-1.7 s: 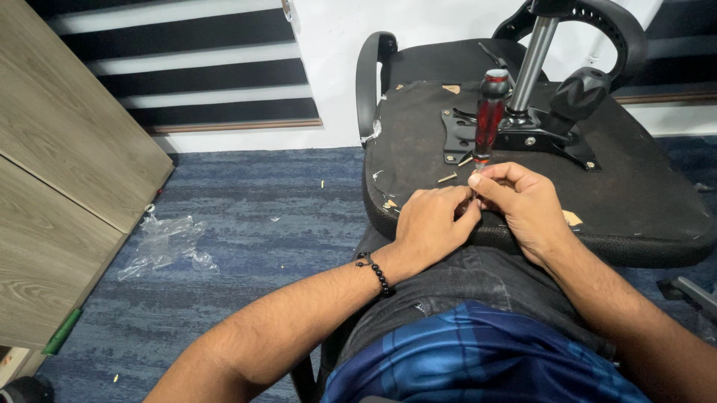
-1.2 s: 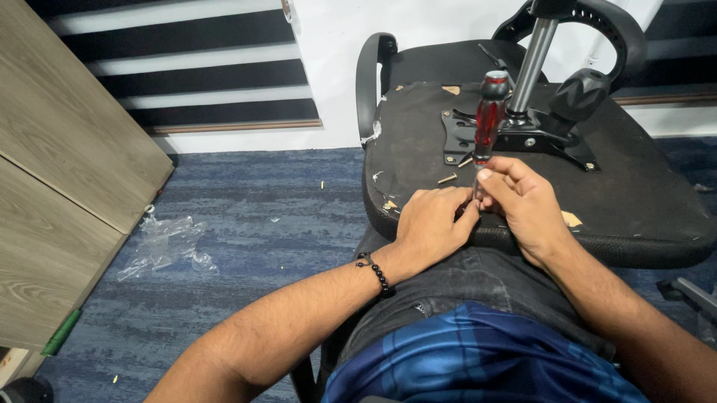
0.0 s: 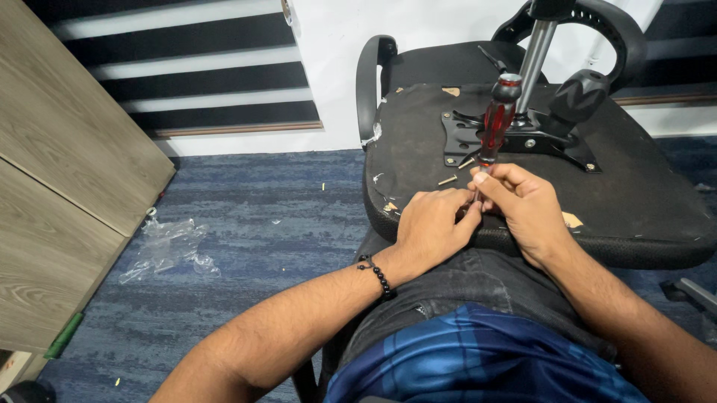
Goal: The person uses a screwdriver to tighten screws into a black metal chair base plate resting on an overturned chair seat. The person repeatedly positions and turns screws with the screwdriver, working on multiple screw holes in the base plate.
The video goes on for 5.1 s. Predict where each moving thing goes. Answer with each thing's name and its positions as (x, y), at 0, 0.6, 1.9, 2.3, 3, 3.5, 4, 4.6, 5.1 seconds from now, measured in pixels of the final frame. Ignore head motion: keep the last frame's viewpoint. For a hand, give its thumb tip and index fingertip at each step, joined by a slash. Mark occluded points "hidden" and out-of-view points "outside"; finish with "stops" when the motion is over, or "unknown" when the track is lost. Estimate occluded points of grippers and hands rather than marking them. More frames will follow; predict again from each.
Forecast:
red and black handled screwdriver: (495, 130) (499, 130) (491, 131) (505, 132) (508, 134) (516, 135) (511, 133) stops

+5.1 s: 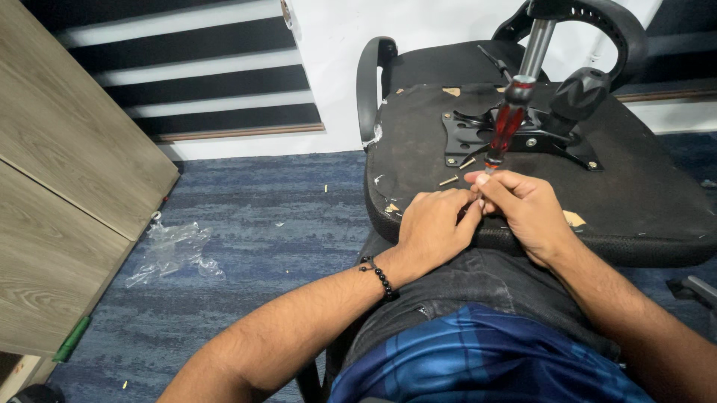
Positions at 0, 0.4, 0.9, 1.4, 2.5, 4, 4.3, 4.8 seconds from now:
red and black handled screwdriver: (505, 130) (492, 129) (490, 130) (504, 132) (495, 134) (491, 132) stops
right hand: (482, 182)/(467, 180) (483, 181)/(469, 179) (481, 182)/(476, 183) (480, 183)/(485, 185) (478, 186)/(479, 189) (480, 186)/(468, 182) stops

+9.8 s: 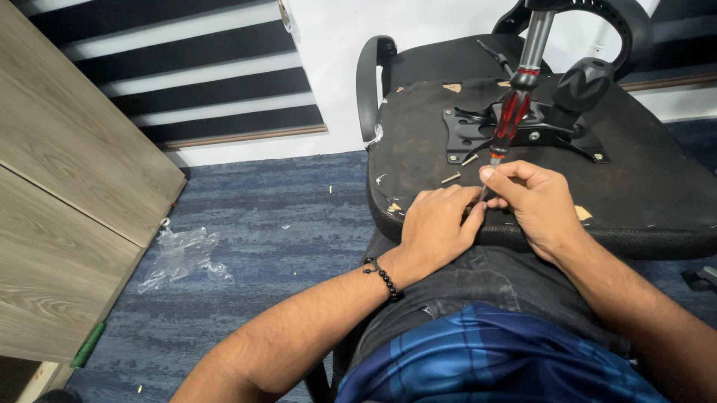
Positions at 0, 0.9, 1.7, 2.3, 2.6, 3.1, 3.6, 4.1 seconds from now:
red and black handled screwdriver: (507, 124) (478, 132) (479, 131) (507, 130) (506, 130) (494, 128) stops
left hand: (481, 208)/(482, 198) (482, 202)/(474, 206) (483, 202)/(465, 206) (483, 202)/(475, 203) stops
right hand: (488, 175)/(484, 178) (474, 185)/(473, 188) (475, 182)/(467, 188) (479, 183)/(480, 168) (479, 181)/(489, 179) (482, 177)/(474, 179) (481, 179)/(470, 174) (479, 181)/(478, 185)

